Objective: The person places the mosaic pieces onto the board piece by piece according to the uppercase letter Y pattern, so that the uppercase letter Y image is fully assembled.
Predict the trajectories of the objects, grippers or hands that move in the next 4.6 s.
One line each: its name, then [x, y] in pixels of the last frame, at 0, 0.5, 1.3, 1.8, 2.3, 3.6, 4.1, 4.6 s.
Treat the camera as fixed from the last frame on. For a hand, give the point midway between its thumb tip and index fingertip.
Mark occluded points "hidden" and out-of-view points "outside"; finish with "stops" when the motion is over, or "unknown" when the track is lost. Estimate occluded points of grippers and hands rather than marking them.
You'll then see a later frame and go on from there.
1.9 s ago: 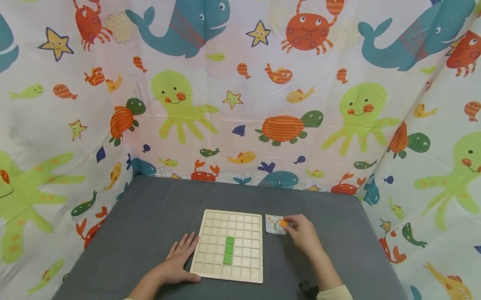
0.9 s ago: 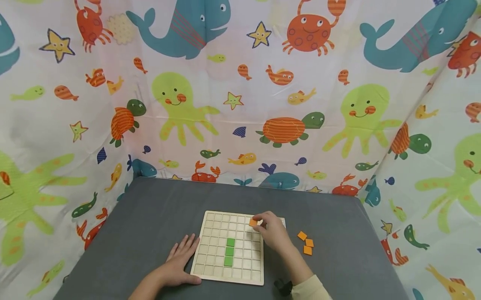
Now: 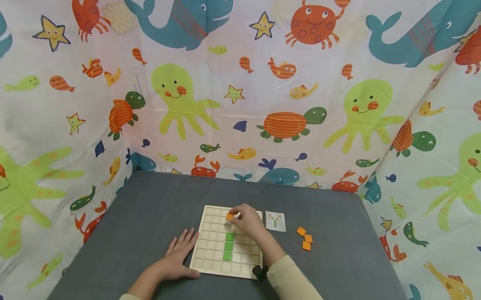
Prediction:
orange square mosaic tile: [229, 217] [219, 216] [216, 218] stops
right hand: [232, 217] [220, 216] [218, 218] [218, 215] [224, 211] [254, 215] [270, 214] [289, 218]

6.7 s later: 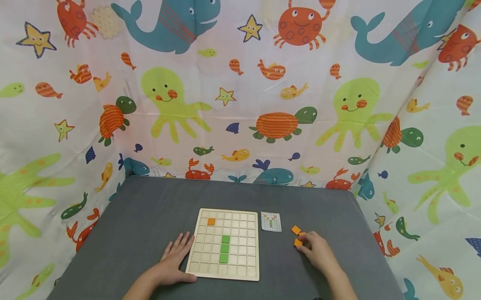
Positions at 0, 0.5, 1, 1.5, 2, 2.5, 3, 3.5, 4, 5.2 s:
orange square mosaic tile: [298, 242] [288, 231] [275, 228] [264, 225] [253, 223] [242, 221] [231, 220] [222, 221] [219, 228] [217, 230]
right hand: [298, 242] [288, 232] [275, 229] [265, 225] [253, 223] [243, 221] [231, 219] [222, 220] [220, 228] [220, 229]

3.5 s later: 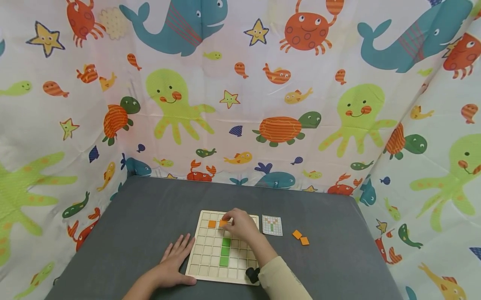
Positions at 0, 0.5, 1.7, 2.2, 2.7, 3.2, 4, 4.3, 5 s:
orange square mosaic tile: [223, 223] [220, 230] stops
right hand: [224, 223] [221, 230] [222, 232] [225, 225] [235, 221] [252, 220] [284, 223] [294, 226] [307, 238]

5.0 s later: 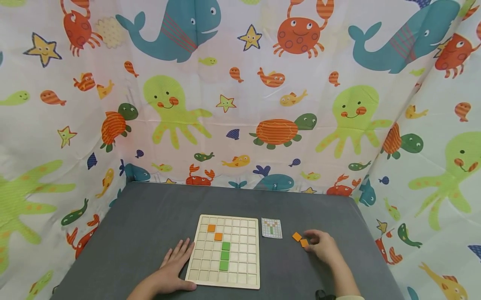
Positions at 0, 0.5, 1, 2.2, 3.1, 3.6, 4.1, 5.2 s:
orange square mosaic tile: [304, 242] [303, 244] [297, 237] [266, 230] [248, 229] [238, 232] [234, 235] [235, 238]
right hand: [306, 240] [303, 244] [298, 237] [266, 229] [248, 228] [238, 231] [235, 235] [237, 229]

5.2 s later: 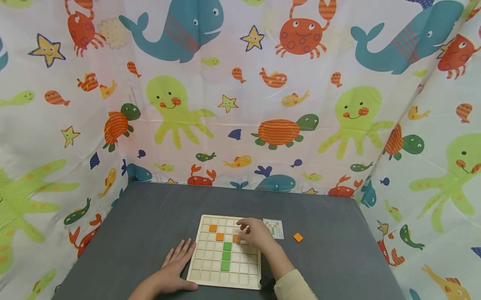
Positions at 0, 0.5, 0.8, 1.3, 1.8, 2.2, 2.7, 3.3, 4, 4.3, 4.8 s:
right hand: [239, 230] [252, 228] [261, 227] [271, 226] [284, 227] [294, 228] [303, 232] [301, 234] [299, 237] [299, 237] [296, 232]

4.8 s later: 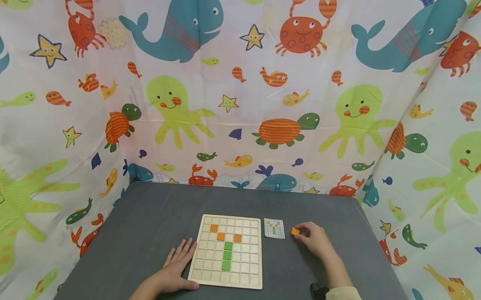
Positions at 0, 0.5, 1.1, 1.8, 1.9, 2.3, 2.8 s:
orange square mosaic tile: [295, 232] [286, 227] [273, 225] [257, 224] [255, 224] [249, 226] [247, 229]
right hand: [297, 232] [287, 228] [273, 225] [257, 224] [255, 224] [250, 226] [248, 229]

